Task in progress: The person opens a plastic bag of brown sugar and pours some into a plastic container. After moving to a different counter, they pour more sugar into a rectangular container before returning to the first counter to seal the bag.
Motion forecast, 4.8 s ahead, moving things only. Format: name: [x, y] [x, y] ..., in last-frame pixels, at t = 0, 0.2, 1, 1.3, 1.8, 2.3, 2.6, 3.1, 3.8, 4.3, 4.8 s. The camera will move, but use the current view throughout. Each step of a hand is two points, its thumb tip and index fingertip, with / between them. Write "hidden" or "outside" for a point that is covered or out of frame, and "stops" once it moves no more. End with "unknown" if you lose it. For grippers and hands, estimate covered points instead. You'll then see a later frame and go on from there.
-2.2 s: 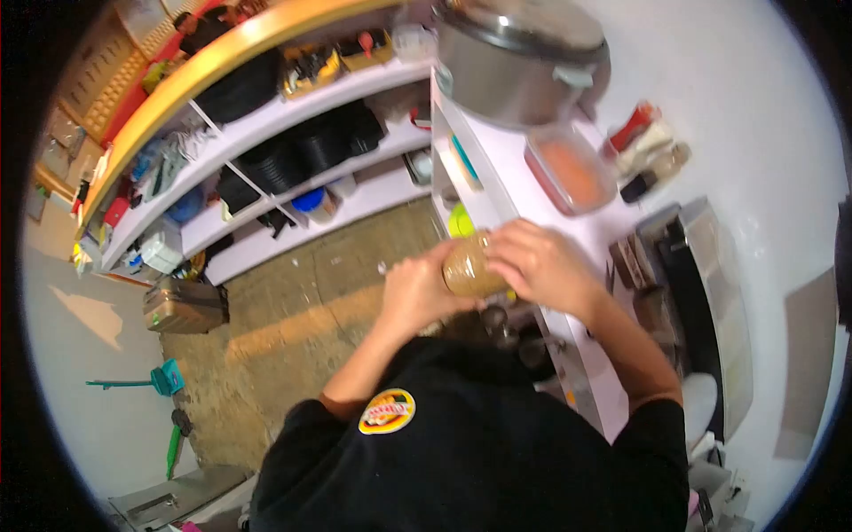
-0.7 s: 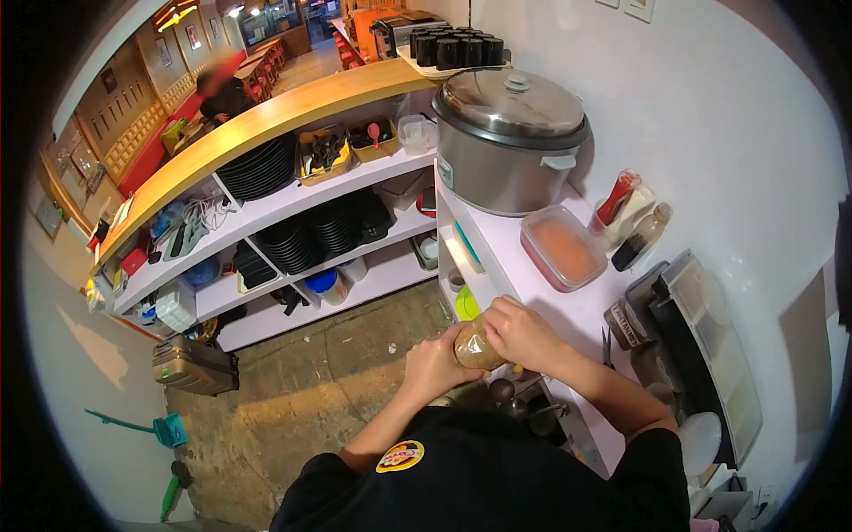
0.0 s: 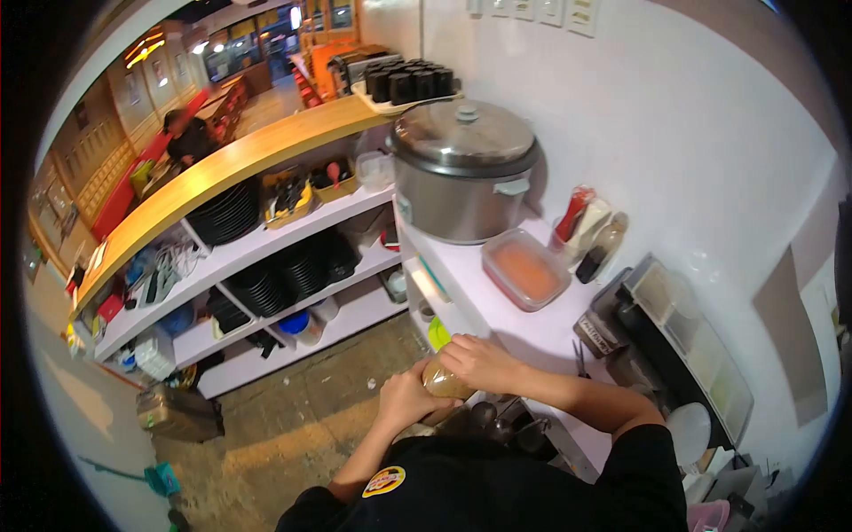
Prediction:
clear plastic bag of brown sugar: [446, 379] [454, 382] [461, 339] [428, 273] [420, 224] [480, 289] [529, 340] [558, 338] [548, 335] stops
left hand: [459, 404]/[435, 364] [463, 408]/[440, 370] [465, 366]/[448, 326] [427, 293]/[418, 260] [413, 241]/[412, 213] [483, 318]/[482, 277] [539, 367]/[531, 322] [565, 354]/[551, 320] [550, 358]/[540, 322] stops
right hand: [455, 371]/[451, 362] [459, 371]/[457, 366] [517, 139]/[523, 105] [544, 22]/outside [490, 47]/[492, 29] [496, 289]/[498, 284] [545, 348]/[545, 333] [564, 344]/[567, 336] [549, 347]/[549, 340] [556, 332]/[557, 329] [561, 324]/[563, 322]

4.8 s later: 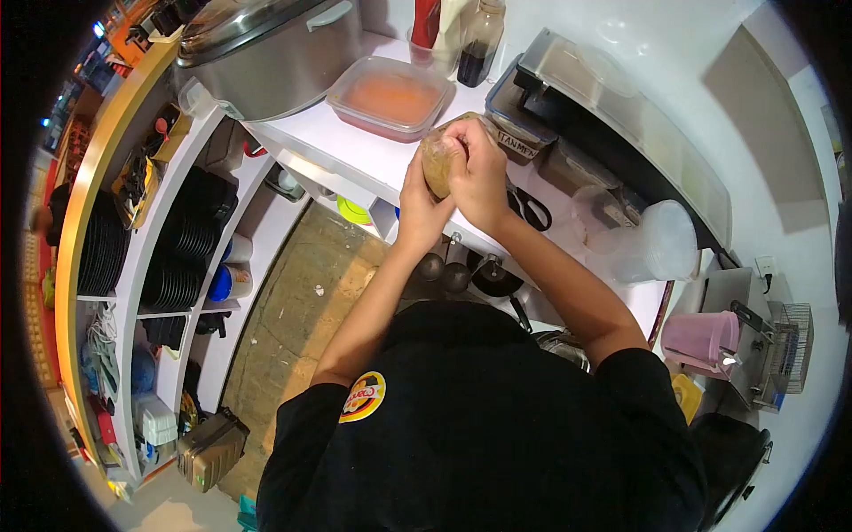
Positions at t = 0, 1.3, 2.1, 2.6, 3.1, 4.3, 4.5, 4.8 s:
left hand: [461, 190]/[426, 144] [417, 72]/[419, 77] [412, 94]/[411, 86] [421, 121]/[412, 128] [437, 121]/[433, 121] [425, 100]/[434, 120] stops
right hand: [449, 142]/[451, 138] [428, 183]/[460, 107] [417, 188]/[455, 112] [411, 181]/[463, 118] [446, 111]/[443, 113] [487, 159]/[482, 154] [483, 158]/[475, 147] [508, 153]/[505, 143]

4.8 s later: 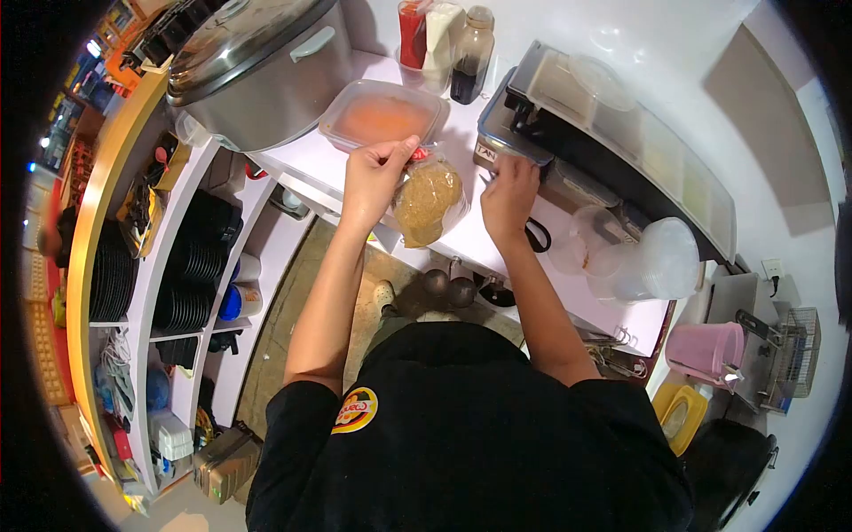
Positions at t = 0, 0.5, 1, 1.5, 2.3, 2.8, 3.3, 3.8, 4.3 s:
clear plastic bag of brown sugar: [427, 198] [429, 199] [430, 201] [429, 205] [418, 209] [417, 215] [415, 210] [414, 207] [418, 204]
left hand: [414, 139]/[419, 158] [414, 142]/[420, 159] [413, 145]/[417, 162] [413, 144]/[421, 160] [413, 129]/[415, 151] [391, 191]/[402, 174] [391, 191]/[391, 181] [405, 156]/[406, 141] [428, 136]/[431, 135]
right hand: [503, 177]/[498, 167] [475, 236]/[470, 228] [472, 233]/[469, 223] [473, 230]/[478, 210] [430, 188]/[430, 177] [420, 181]/[421, 171] [445, 173]/[440, 167] [454, 171]/[441, 165] [463, 192]/[450, 187]

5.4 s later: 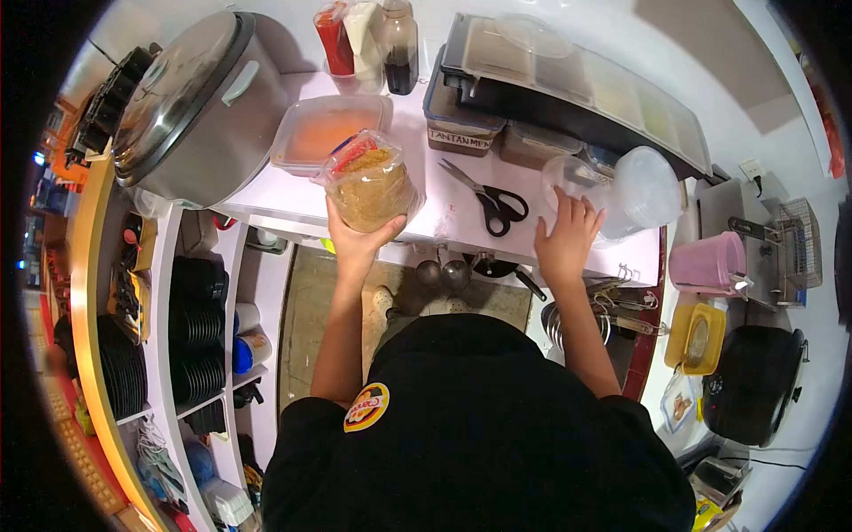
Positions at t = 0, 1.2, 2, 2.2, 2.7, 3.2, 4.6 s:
clear plastic bag of brown sugar: [369, 184] [342, 183] [318, 130] [316, 137] [337, 145] [340, 146] [310, 170]
round clear plastic container: [572, 185] [388, 180] [385, 205] [385, 205] [385, 205] [385, 205] [388, 179]
left hand: [403, 218]/[351, 177] [300, 210]/[325, 158] [368, 175]/[366, 149] [371, 171]/[372, 147] [347, 174]/[309, 148] [355, 147]/[321, 121] [253, 186]/[276, 151]
right hand: [547, 218]/[555, 195] [398, 220]/[406, 202] [354, 202]/[357, 168] [356, 186]/[361, 149] [361, 180]/[362, 130] [356, 189]/[359, 122] [416, 166]/[407, 148]

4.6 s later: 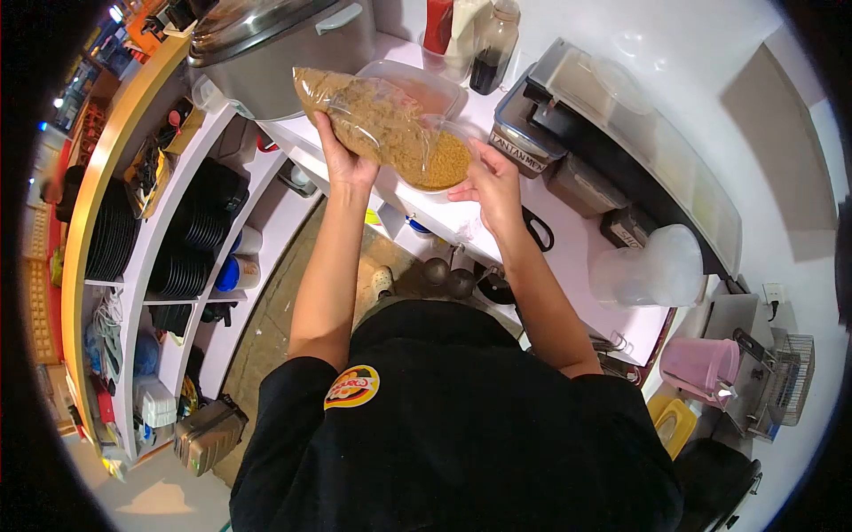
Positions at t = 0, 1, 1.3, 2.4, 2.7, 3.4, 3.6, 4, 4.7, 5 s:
left hand: [313, 111]/[347, 91] [308, 102]/[342, 81] [304, 110]/[337, 87] [314, 128]/[352, 103] [316, 130]/[355, 110] [311, 135]/[355, 115] [317, 137]/[360, 116] [318, 133]/[360, 111] [321, 133]/[368, 110] [321, 130]/[363, 104]
right hand: [470, 157]/[468, 139] [436, 101]/[434, 104] [431, 93]/[426, 94] [410, 69]/[408, 71] [405, 61]/[406, 65] [418, 101]/[419, 113] [424, 107]/[423, 115] [434, 112]/[435, 118] [429, 101]/[432, 108] [433, 102]/[434, 114]

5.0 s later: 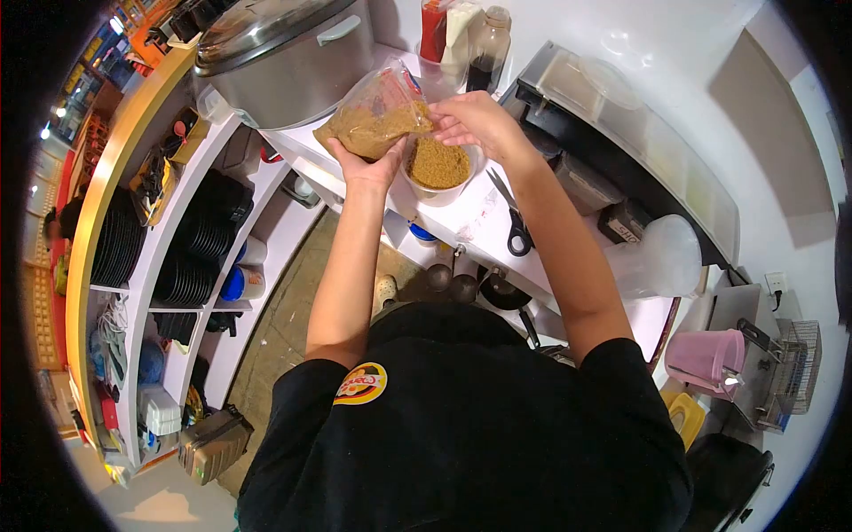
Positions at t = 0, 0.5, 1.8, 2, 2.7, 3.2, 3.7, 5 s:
clear plastic bag of brown sugar: [377, 117] [368, 122] [352, 123] [353, 122] [362, 119] [365, 117] [367, 114] [388, 101]
left hand: [325, 136]/[364, 111] [318, 138]/[361, 119] [306, 151]/[339, 122] [305, 150]/[340, 121] [312, 143]/[351, 118] unknown
right hand: [430, 106]/[432, 118] [458, 118]/[455, 119] [435, 204]/[442, 173] [438, 208]/[444, 202] [434, 201]/[485, 141] [427, 193]/[481, 140] [429, 192]/[481, 140] [412, 144]/[421, 109]

